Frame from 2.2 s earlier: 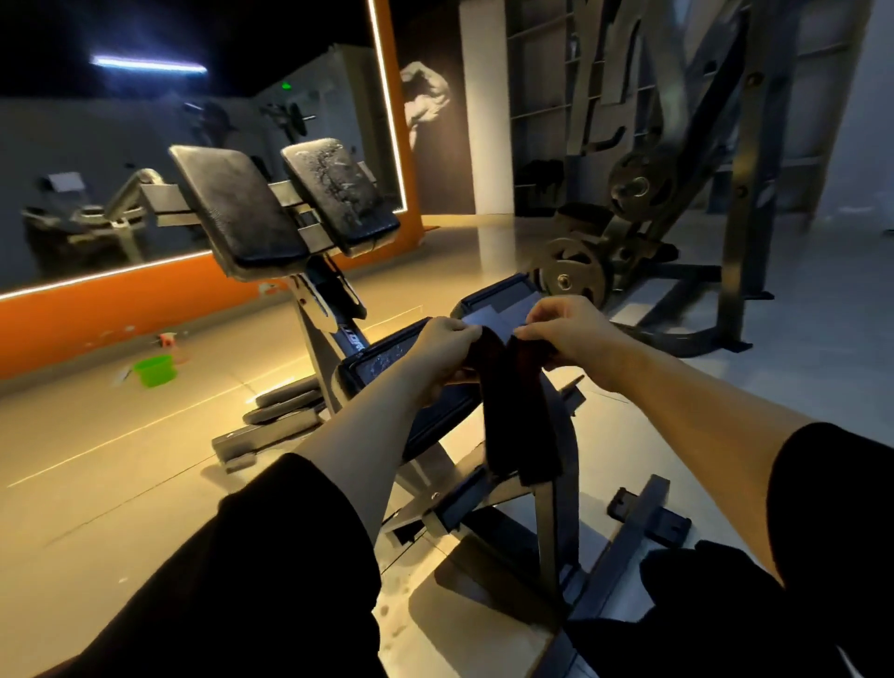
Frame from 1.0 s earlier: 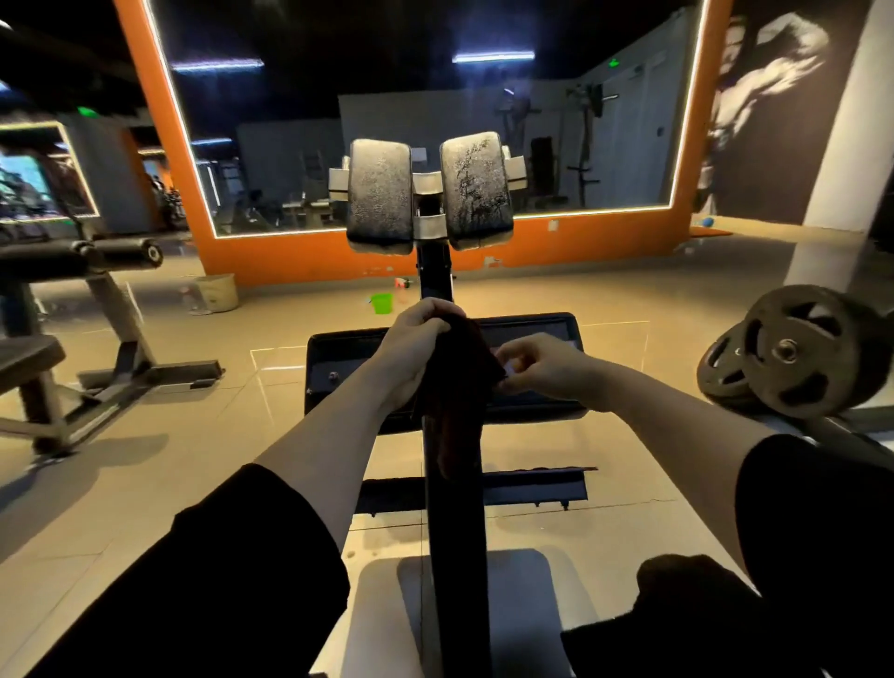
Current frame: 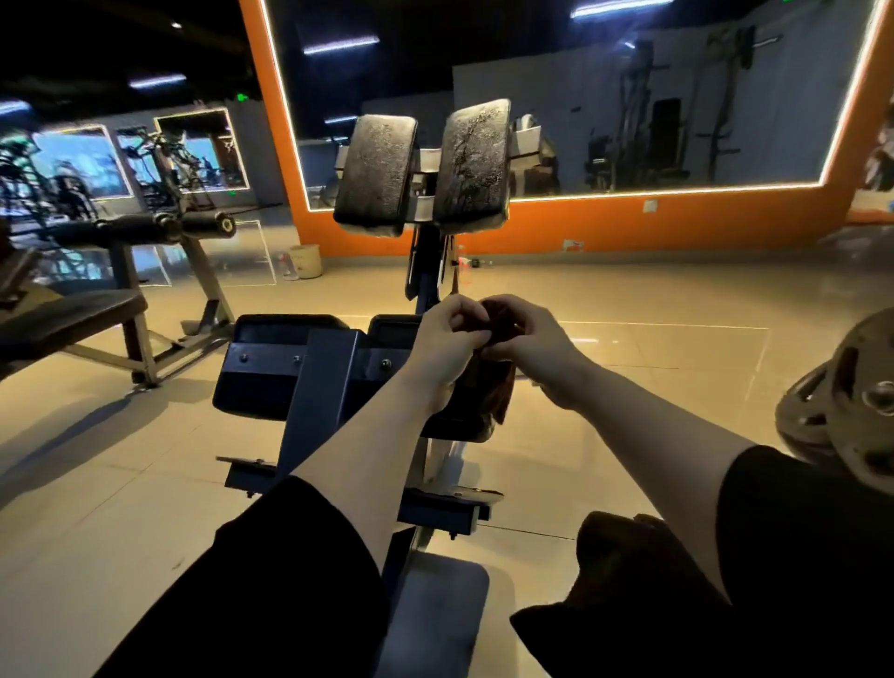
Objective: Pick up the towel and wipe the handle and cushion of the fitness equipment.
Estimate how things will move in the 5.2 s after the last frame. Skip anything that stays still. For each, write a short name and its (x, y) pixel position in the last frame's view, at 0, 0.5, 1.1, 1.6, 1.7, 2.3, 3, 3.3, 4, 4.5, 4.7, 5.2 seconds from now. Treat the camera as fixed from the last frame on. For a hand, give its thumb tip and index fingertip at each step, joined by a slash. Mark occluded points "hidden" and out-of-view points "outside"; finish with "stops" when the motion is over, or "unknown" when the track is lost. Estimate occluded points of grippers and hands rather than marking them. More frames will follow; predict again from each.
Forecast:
dark red towel: (492, 366) (549, 375) (513, 403) (521, 415) (521, 404) (519, 424) (511, 431) (496, 422) (501, 437) (510, 413) (519, 387) (514, 389)
left hand: (490, 333)/(493, 320) (480, 369)/(487, 352) (479, 399)/(473, 367) (486, 407)/(476, 371) (494, 413)/(478, 372) (481, 444)/(472, 412) (471, 439)/(469, 411) (475, 444)/(469, 412) (485, 442)/(474, 407) (495, 412)/(481, 381) (507, 392)/(479, 374) (501, 401)/(476, 373)
right hand: (486, 350)/(482, 310) (536, 350)/(546, 330) (499, 377)/(500, 361) (497, 391)/(501, 377) (503, 374)/(509, 359) (515, 422)/(504, 414) (502, 415)/(500, 399) (496, 418)/(489, 400) (493, 429)/(489, 413) (497, 405)/(498, 390) (507, 351)/(509, 337) (504, 369)/(503, 349)

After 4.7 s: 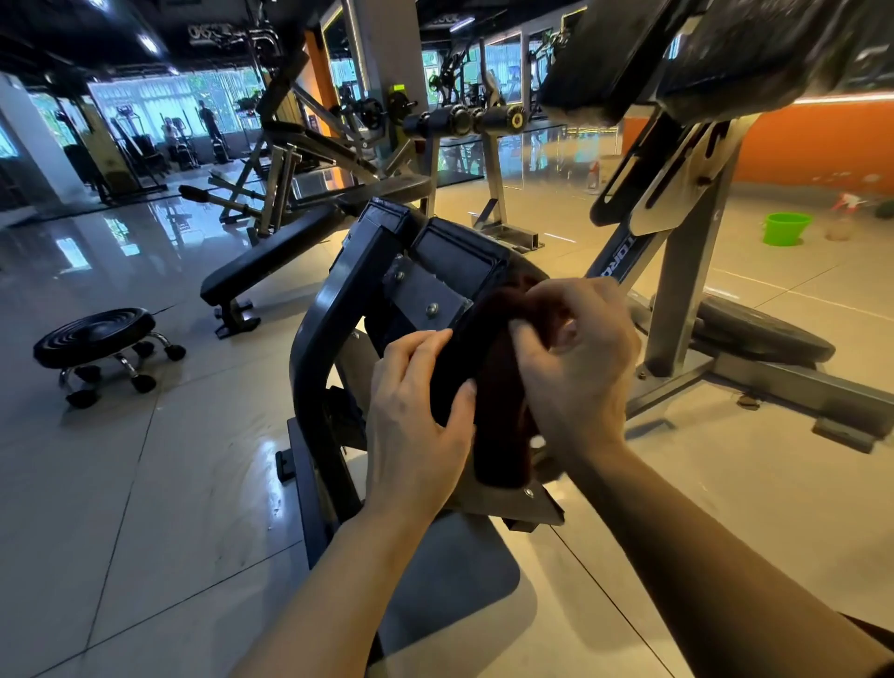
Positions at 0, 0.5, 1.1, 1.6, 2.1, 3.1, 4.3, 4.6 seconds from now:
dark red towel: (503, 384) (498, 383) (514, 345) (498, 336) (496, 338) (461, 426) (478, 398) (539, 344)
left hand: (470, 380)/(451, 334) (470, 390)/(447, 332) (476, 399)/(448, 330) (479, 403)/(451, 331) (475, 408)/(453, 331) (434, 434)/(402, 359) (430, 431)/(422, 365) (420, 417)/(422, 364)
right hand: (516, 319)/(529, 296) (507, 346)/(507, 312) (531, 329)/(539, 294) (516, 337)/(527, 288) (517, 343)/(526, 302) (480, 404)/(475, 381) (500, 394)/(490, 372) (548, 320)/(546, 290)

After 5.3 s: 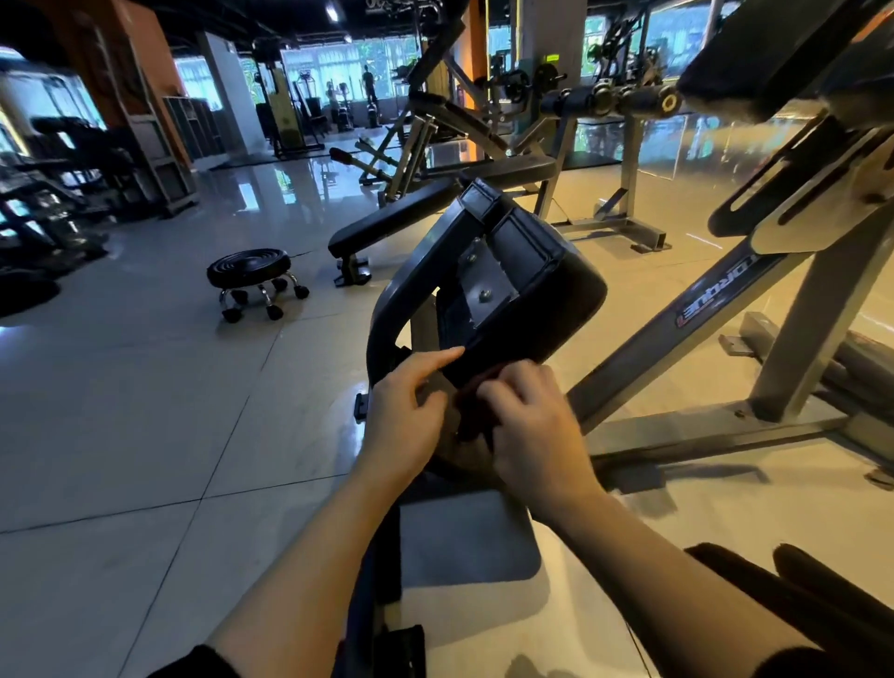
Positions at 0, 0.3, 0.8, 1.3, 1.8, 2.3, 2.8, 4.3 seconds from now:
dark red towel: (478, 405) (484, 349) (501, 370) (554, 326) (588, 290) (581, 270) (586, 261) (578, 253)
left hand: (440, 394)/(459, 347) (423, 397)/(435, 350) (458, 421)/(451, 353) (487, 384)/(489, 319) (569, 317)/(560, 267) (600, 297)/(572, 247) (599, 302)/(570, 246) (599, 294)/(573, 249)
right hand: (490, 421)/(483, 398) (518, 332)/(508, 317) (514, 359)/(511, 342) (562, 332)/(549, 310) (608, 296)/(579, 279) (594, 266)/(570, 232) (581, 252)/(568, 224) (585, 260)/(566, 228)

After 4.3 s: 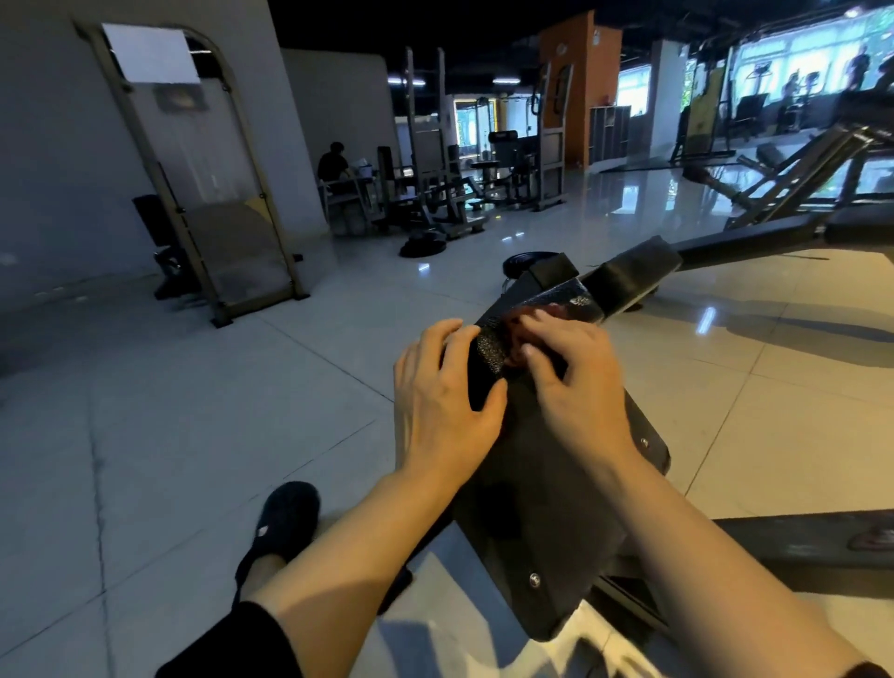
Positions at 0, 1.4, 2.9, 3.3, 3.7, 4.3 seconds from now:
dark red towel: (525, 340) (578, 340) (530, 349) (559, 351) (543, 342) (548, 325)
left hand: (501, 382)/(474, 330) (515, 396)/(514, 337) (520, 449)/(494, 367) (538, 402)/(531, 337) (522, 380)/(518, 340) (523, 391)/(519, 341)
right hand: (528, 349)/(524, 313) (574, 307)/(567, 278) (528, 360)/(519, 317) (567, 334)/(550, 296) (554, 323)/(527, 291) (559, 324)/(539, 290)

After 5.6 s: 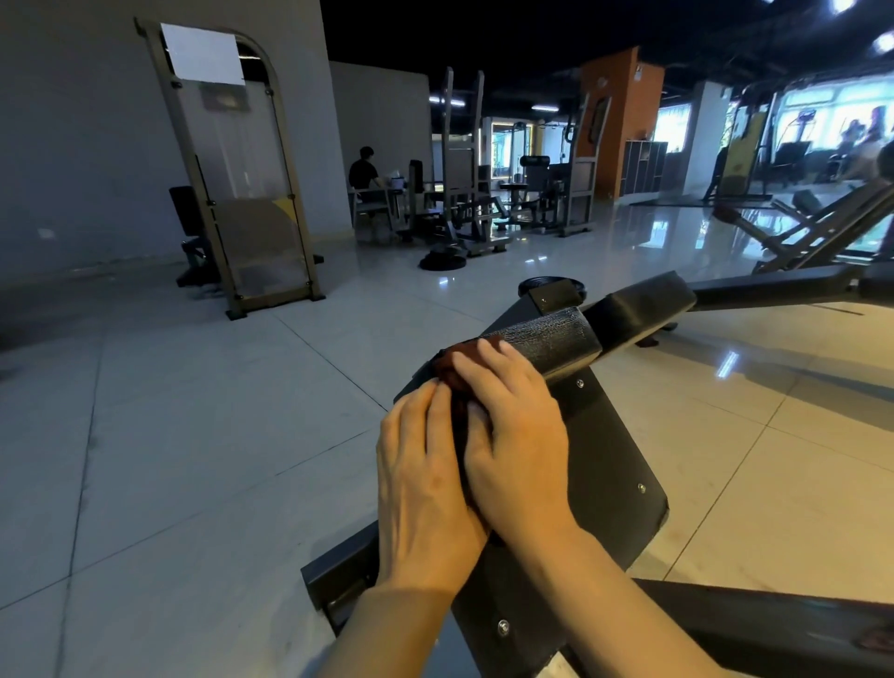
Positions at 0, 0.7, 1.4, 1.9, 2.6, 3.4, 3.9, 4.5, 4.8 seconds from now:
dark red towel: (464, 370) (501, 365) (579, 357) (543, 341) (504, 340) (522, 380) (526, 375) (517, 347) (577, 347)
left hand: (484, 456)/(446, 381) (516, 442)/(494, 375) (531, 419)/(521, 364) (528, 416)/(524, 367) (471, 418)/(446, 366) (453, 456)/(436, 384) (469, 455)/(452, 381) (513, 437)/(500, 373) (529, 436)/(513, 372)
right hand: (474, 395)/(462, 351) (522, 384)/(503, 340) (588, 360)/(572, 318) (566, 342)/(542, 309) (522, 346)/(500, 314) (540, 388)/(522, 339) (554, 377)/(536, 329) (527, 352)/(507, 318) (595, 337)/(584, 301)

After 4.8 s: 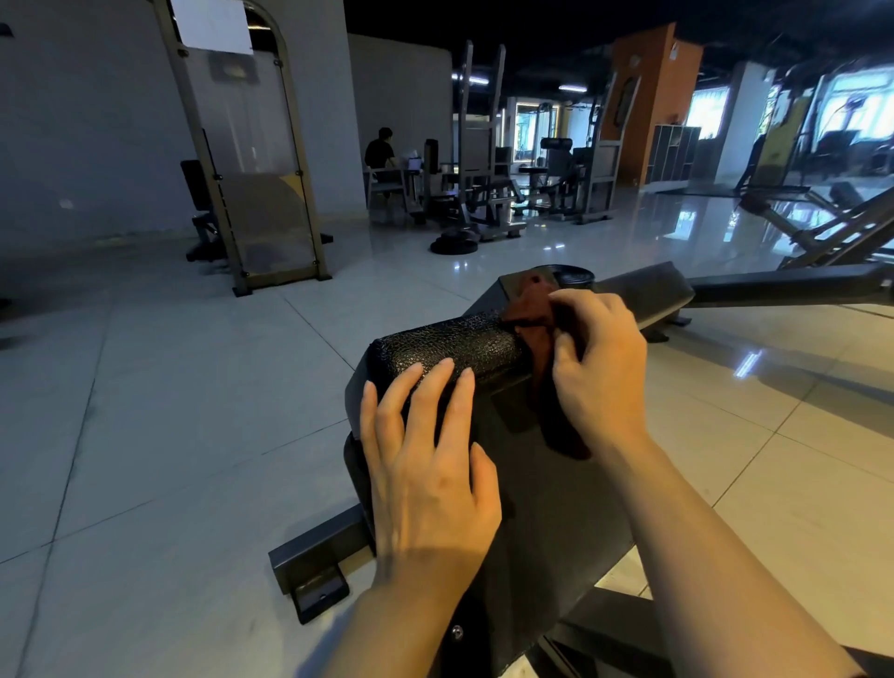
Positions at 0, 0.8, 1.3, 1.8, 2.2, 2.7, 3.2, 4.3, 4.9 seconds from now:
dark red towel: (542, 343) (438, 339) (395, 355) (437, 346) (469, 368) (464, 332) (491, 326) (594, 377) (558, 365)
left hand: (469, 441)/(457, 367) (462, 436)/(433, 363) (409, 453)/(362, 372) (405, 448)/(380, 369) (421, 446)/(404, 367) (477, 439)/(454, 365) (476, 446)/(459, 362) (507, 441)/(491, 364) (502, 434)/(486, 361)
right hand: (562, 332)/(553, 291) (455, 355)/(442, 313) (406, 372)/(404, 319) (447, 350)/(451, 311) (472, 340)/(463, 304) (492, 332)/(478, 303) (504, 333)/(492, 297) (598, 325)/(606, 281) (561, 331)/(546, 276)

